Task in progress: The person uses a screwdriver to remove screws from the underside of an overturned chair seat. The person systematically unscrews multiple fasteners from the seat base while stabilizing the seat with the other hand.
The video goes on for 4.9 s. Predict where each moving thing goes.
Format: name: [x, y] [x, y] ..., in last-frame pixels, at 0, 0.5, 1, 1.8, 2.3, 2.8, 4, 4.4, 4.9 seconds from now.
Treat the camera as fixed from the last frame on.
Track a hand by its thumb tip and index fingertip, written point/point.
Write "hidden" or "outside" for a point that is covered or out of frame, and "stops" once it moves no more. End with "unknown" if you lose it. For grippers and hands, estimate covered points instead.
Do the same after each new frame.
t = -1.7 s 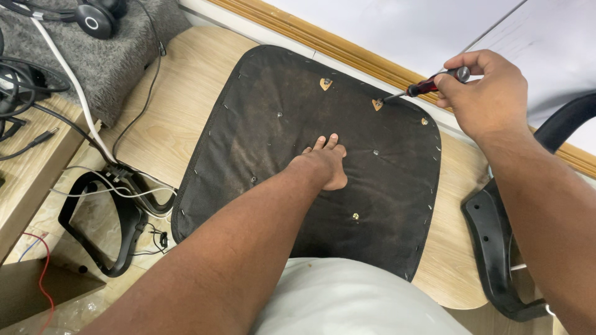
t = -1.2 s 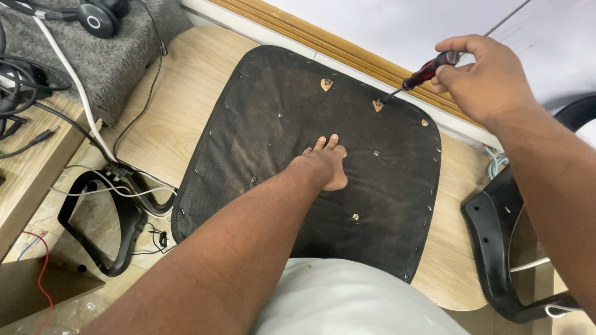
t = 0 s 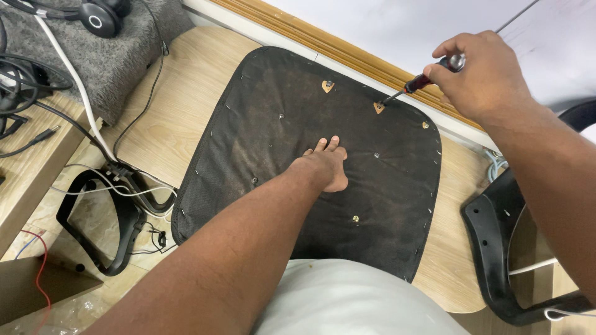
red and black screwdriver: [424, 80] [417, 81] [418, 79] [415, 83] [410, 82] [412, 80] [406, 80] [411, 83] [409, 90]
left hand: [325, 177]/[343, 153] [327, 176]/[342, 153] [325, 176]/[341, 153] [324, 176]/[341, 154] [335, 174]/[340, 154] [345, 121]/[334, 125] [317, 181]/[330, 135] [317, 182]/[327, 136] [307, 219]/[323, 145]
right hand: [430, 71]/[442, 60] [414, 70]/[430, 61] [422, 73]/[444, 60] [426, 78]/[443, 74] [414, 84]/[423, 69] [425, 74]/[427, 61] [410, 75]/[408, 66] [421, 90]/[414, 76] [417, 86]/[423, 78]

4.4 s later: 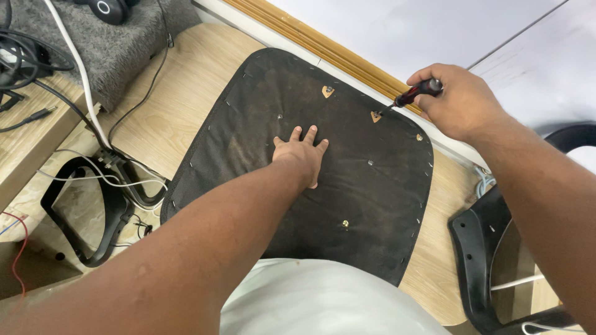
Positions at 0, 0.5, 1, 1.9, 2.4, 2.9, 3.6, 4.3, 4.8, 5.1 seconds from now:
red and black screwdriver: [412, 95] [409, 101] [405, 110] [406, 100] [410, 94] [410, 96] [409, 100] [408, 95] [412, 93] [415, 96]
left hand: [312, 184]/[326, 140] [299, 220]/[321, 149] [292, 200]/[322, 146] [295, 202]/[320, 146] stops
right hand: [421, 102]/[415, 88] [418, 98]/[424, 91] [407, 122]/[409, 109] [411, 105]/[411, 89] [420, 95]/[418, 79] [422, 98]/[423, 81] [418, 93]/[425, 84] [415, 93]/[416, 83] [429, 88]/[427, 70] [429, 89]/[448, 87]

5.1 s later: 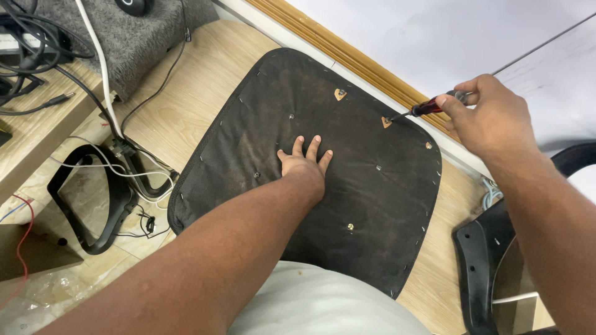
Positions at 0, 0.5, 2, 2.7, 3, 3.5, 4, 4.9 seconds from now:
red and black screwdriver: [428, 107] [424, 106] [434, 117] [431, 113] [436, 119] [435, 115] [435, 117] [424, 120]
left hand: [299, 208]/[330, 152] [302, 209]/[329, 152] [351, 185]/[351, 138] [338, 192]/[350, 141] [339, 190]/[350, 145] [337, 189]/[350, 146] [337, 190]/[348, 148] [327, 196]/[347, 146]
right hand: [443, 101]/[462, 100] [439, 98]/[433, 91] [448, 111]/[451, 100] [442, 117]/[453, 99] [449, 112]/[459, 117] [446, 109]/[459, 118] [447, 115]/[450, 109] [434, 123]/[448, 100]

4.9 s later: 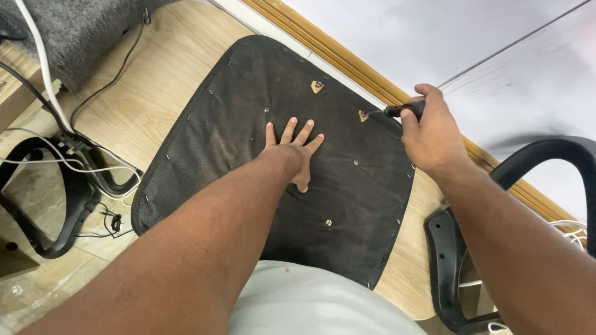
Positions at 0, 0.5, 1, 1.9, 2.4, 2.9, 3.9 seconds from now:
red and black screwdriver: [398, 111] [385, 113] [392, 108] [402, 104] [402, 100] [401, 99] [397, 102]
right hand: [407, 114]/[420, 91] [388, 119]/[394, 106] [401, 109]/[412, 98] [417, 92]/[437, 81] [412, 90]/[427, 74] [410, 84]/[432, 67] [409, 93]/[419, 88]

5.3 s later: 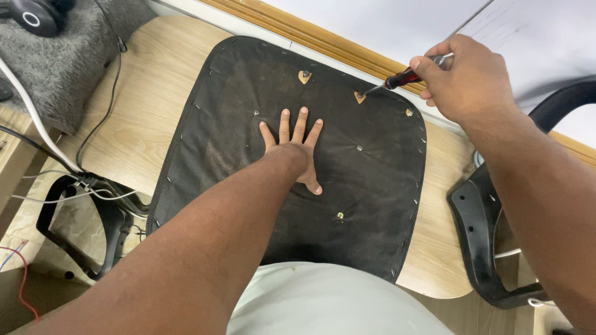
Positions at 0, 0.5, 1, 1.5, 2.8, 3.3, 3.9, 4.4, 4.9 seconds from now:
red and black screwdriver: [405, 78] [394, 84] [397, 82] [395, 80] [397, 81] [389, 79] [395, 79] [399, 83] [396, 76]
right hand: [420, 69]/[435, 68] [411, 78]/[418, 75] [412, 80]/[424, 75] [404, 73]/[414, 59] [409, 73]/[425, 61] [398, 73]/[404, 58] [407, 70]/[413, 61] [411, 80]/[424, 62] [406, 72]/[425, 47]

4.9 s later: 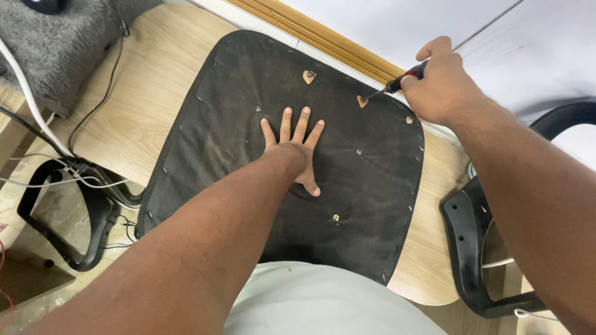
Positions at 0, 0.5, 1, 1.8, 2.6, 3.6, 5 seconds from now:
red and black screwdriver: [399, 83] [395, 88] [395, 88] [390, 92] [395, 97] [402, 87] [401, 88]
left hand: [317, 196]/[321, 123] [317, 195]/[321, 122] [316, 194]/[319, 123] [315, 195]/[318, 124] [312, 188]/[315, 125] [308, 132]/[305, 154] [341, 195]/[361, 150]
right hand: [409, 79]/[429, 56] [406, 80]/[420, 64] [402, 91]/[419, 66] [395, 95]/[400, 88] [408, 93]/[427, 82] [410, 96]/[413, 76] [412, 80]/[427, 75]

